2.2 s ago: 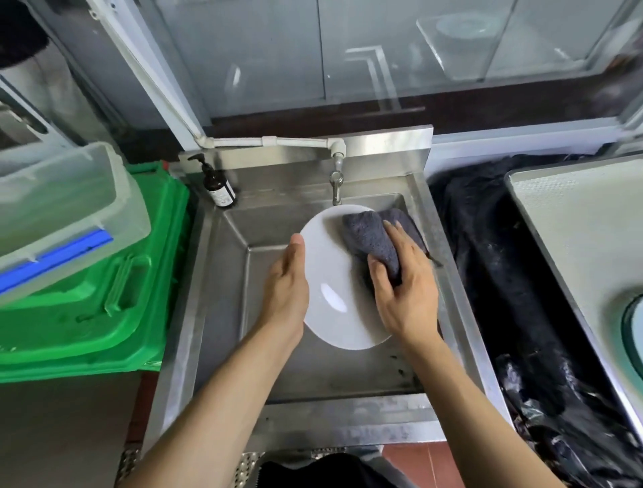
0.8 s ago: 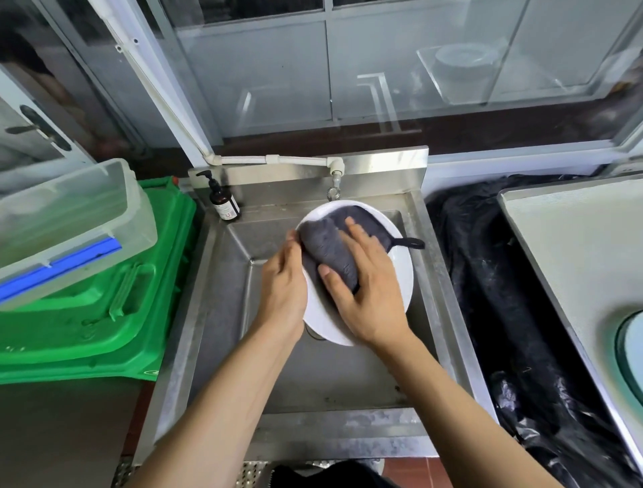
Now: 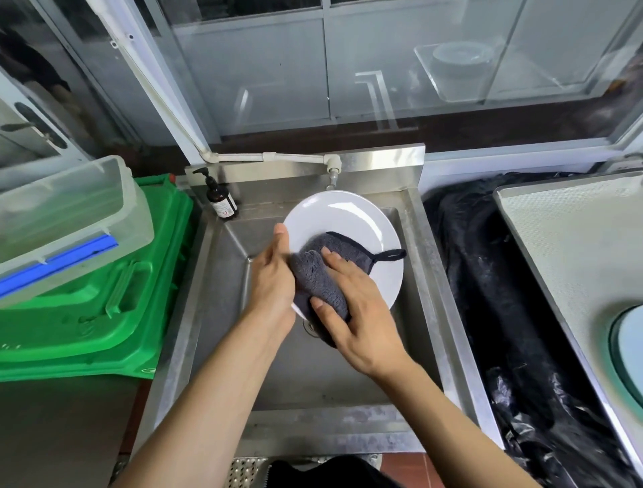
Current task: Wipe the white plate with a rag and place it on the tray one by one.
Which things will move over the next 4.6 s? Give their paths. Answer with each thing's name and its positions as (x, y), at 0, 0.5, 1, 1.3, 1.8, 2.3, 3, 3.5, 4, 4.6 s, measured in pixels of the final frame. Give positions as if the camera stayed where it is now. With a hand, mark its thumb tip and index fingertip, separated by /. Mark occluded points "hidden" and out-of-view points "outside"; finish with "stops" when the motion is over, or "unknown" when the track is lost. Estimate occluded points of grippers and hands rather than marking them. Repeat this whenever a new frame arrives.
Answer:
white plate: (343, 257) (342, 248) (358, 262) (351, 258) (328, 255) (327, 249) (334, 243) (346, 258) (338, 265) (339, 242)
dark gray rag: (330, 277) (335, 296) (390, 225) (335, 229) (360, 298) (366, 281) (411, 281) (424, 228) (345, 205) (322, 250)
left hand: (277, 222)/(297, 238) (280, 215)/(298, 228) (307, 219)/(327, 236) (295, 221)/(316, 231) (267, 216)/(282, 231) (267, 221)/(286, 227) (269, 220)/(285, 223) (301, 219)/(311, 219) (309, 220)/(323, 216) (293, 211)/(329, 229)
right hand: (323, 292)/(326, 257) (328, 321)/(326, 282) (381, 236)/(397, 204) (326, 249)/(328, 217) (349, 326)/(351, 289) (360, 299)/(355, 282) (391, 256)/(377, 257) (420, 223)/(413, 216) (346, 219)/(346, 188) (312, 289)/(307, 239)

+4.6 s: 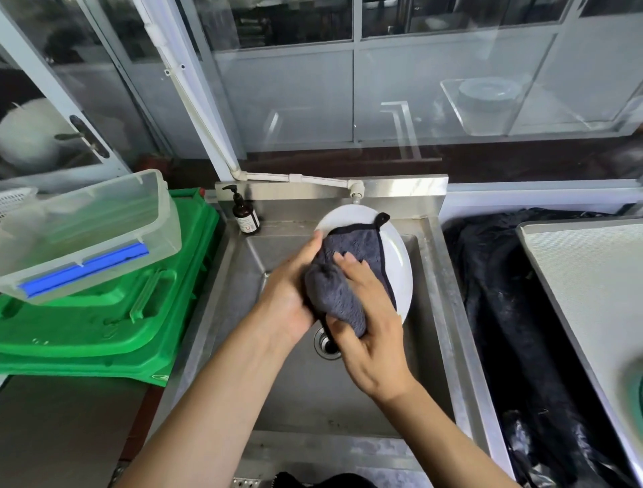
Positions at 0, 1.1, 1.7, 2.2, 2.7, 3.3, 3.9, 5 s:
white plate: (362, 270) (357, 286) (356, 275) (350, 272) (343, 266) (343, 253) (334, 259) (371, 315)
dark gray rag: (347, 277) (369, 228) (363, 259) (394, 254) (391, 226) (333, 296) (393, 276) (469, 387)
left hand: (320, 237)/(353, 256) (320, 242)/(333, 244) (311, 240)/(321, 246) (314, 237)/(324, 239) (303, 225)/(309, 227) (290, 224)/(313, 236) (287, 229)/(306, 232) (333, 277)/(342, 281)
right hand: (334, 314)/(332, 266) (367, 248)/(367, 209) (349, 285)/(353, 240) (391, 262)/(397, 239) (395, 241)/(389, 242) (314, 336)/(316, 290) (397, 288)/(398, 261) (438, 382)/(458, 350)

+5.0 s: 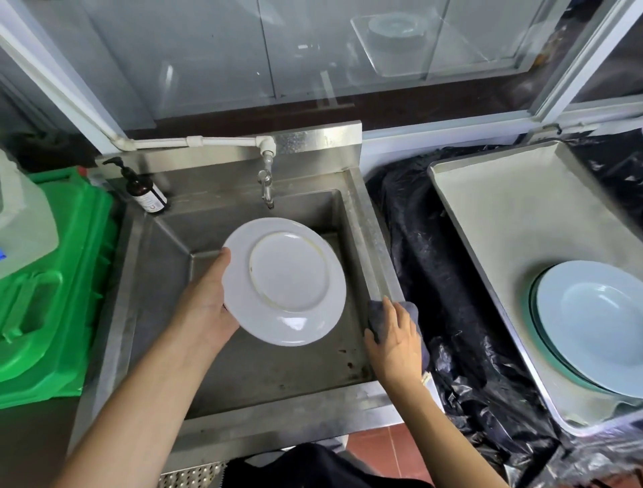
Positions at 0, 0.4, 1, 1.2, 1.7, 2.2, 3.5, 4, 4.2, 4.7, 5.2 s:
white plate: (284, 281) (274, 278) (264, 275) (273, 288) (343, 275) (456, 260) (512, 218) (518, 212) stops
dark gray rag: (397, 327) (406, 343) stops
left hand: (234, 247)/(250, 250) (206, 257)/(223, 255) (167, 298)/(176, 302) (178, 306)/(184, 305) (272, 280)/(278, 262) (421, 243)/(427, 233) (498, 207)/(493, 202) (440, 218)/(453, 209) (391, 230)/(408, 220) (260, 292)/(274, 282) (261, 310)/(272, 301)
right hand: (366, 330)/(382, 296) (329, 286)/(330, 259) (294, 275)/(294, 299) (306, 278)/(301, 288) (408, 276)/(395, 276) (550, 246)/(543, 243) (571, 210)/(565, 204) (513, 206)/(503, 198) (466, 218)/(456, 210) (346, 277)/(338, 266) (329, 294)/(322, 286)

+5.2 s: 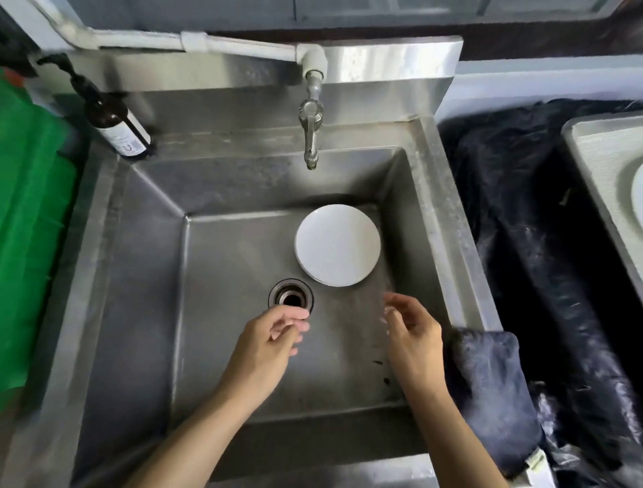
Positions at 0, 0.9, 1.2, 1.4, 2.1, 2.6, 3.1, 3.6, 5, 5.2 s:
dark gray rag: (494, 397) (494, 397) (494, 397) (494, 397) (494, 397) (494, 397) (494, 397) (478, 360) (355, 212) (386, 194)
white plate: (338, 244) (338, 244) (339, 245) (336, 243) (299, 296) (284, 302) (287, 303) (317, 318) (347, 326) (330, 321)
left hand: (289, 326)/(308, 317) (306, 263)/(317, 252) (302, 259)/(307, 249) (297, 260)/(297, 250) (265, 341)/(270, 336) (233, 323)/(246, 321) (219, 300)/(241, 298) (235, 295)/(258, 308) (174, 210)/(234, 219) (148, 206)/(204, 221)
right hand: (392, 310)/(382, 297) (377, 253)/(381, 245) (377, 257)/(379, 248) (376, 255)/(378, 246) (323, 263)/(328, 263) (327, 300)/(330, 286) (340, 344)/(353, 326) (466, 368)/(497, 331) (256, 291)/(311, 163) (296, 236)/(373, 126)

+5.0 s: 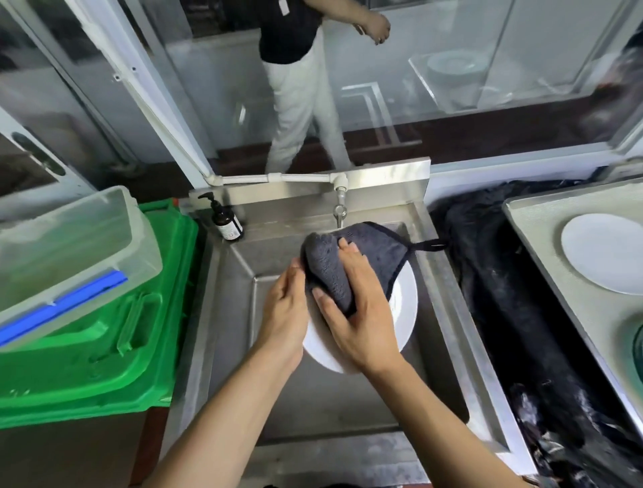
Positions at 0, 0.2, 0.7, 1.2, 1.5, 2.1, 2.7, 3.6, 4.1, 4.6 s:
dark gray rag: (357, 260) (366, 253) (317, 263) (302, 279) (308, 275) (302, 306) (302, 241) (323, 313) (306, 306) (368, 316)
white plate: (359, 307) (351, 305) (329, 290) (314, 282) (317, 276) (300, 269) (328, 302) (296, 279) (281, 267) (303, 270)
left hand: (297, 262)/(316, 263) (291, 260)/(305, 265) (267, 254)/(289, 258) (255, 249)/(276, 252) (260, 244)/(278, 251) (233, 238)/(254, 246) (269, 256)/(286, 265) (228, 244)/(244, 250) (233, 241)/(252, 249) (233, 245)/(249, 248)
right hand: (325, 284)/(340, 244) (337, 267)/(360, 231) (295, 286)/(307, 246) (282, 300)/(293, 257) (288, 293)/(301, 253) (291, 333)/(295, 290) (295, 255)/(308, 218) (312, 342)/(325, 302) (311, 322)/(309, 306) (351, 279)/(348, 268)

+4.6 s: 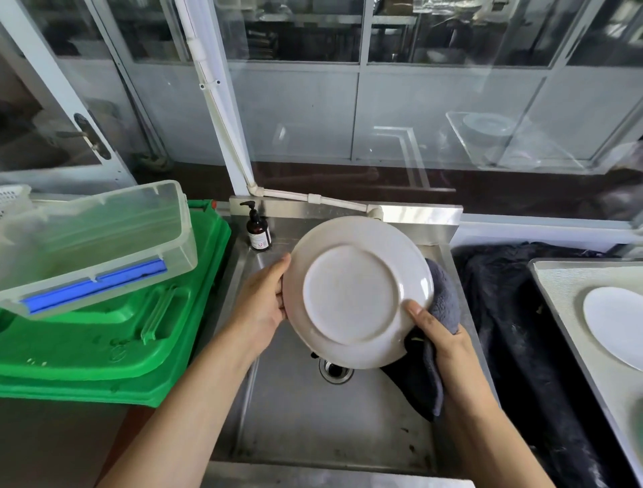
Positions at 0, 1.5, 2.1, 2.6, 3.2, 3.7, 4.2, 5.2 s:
dark gray rag: (427, 347) (365, 263) (395, 277) (386, 285) (353, 304) (429, 306) (359, 252) (357, 321)
white plate: (357, 292) (360, 322) (358, 307) (358, 290) (357, 281) (356, 286) (368, 317) (357, 290)
left hand: (294, 256)/(303, 262) (328, 269)/(342, 272) (324, 257)/(338, 262) (320, 245)/(335, 250) (311, 243)/(331, 256) (307, 244)/(328, 248) (335, 262)/(350, 268) (311, 248)/(330, 270)
right hand: (407, 309)/(400, 297) (353, 284)/(349, 255) (389, 287)/(400, 257) (372, 301)/(394, 264) (329, 337)/(340, 288) (425, 310)/(413, 301) (349, 263)/(340, 248) (336, 361)/(332, 316)

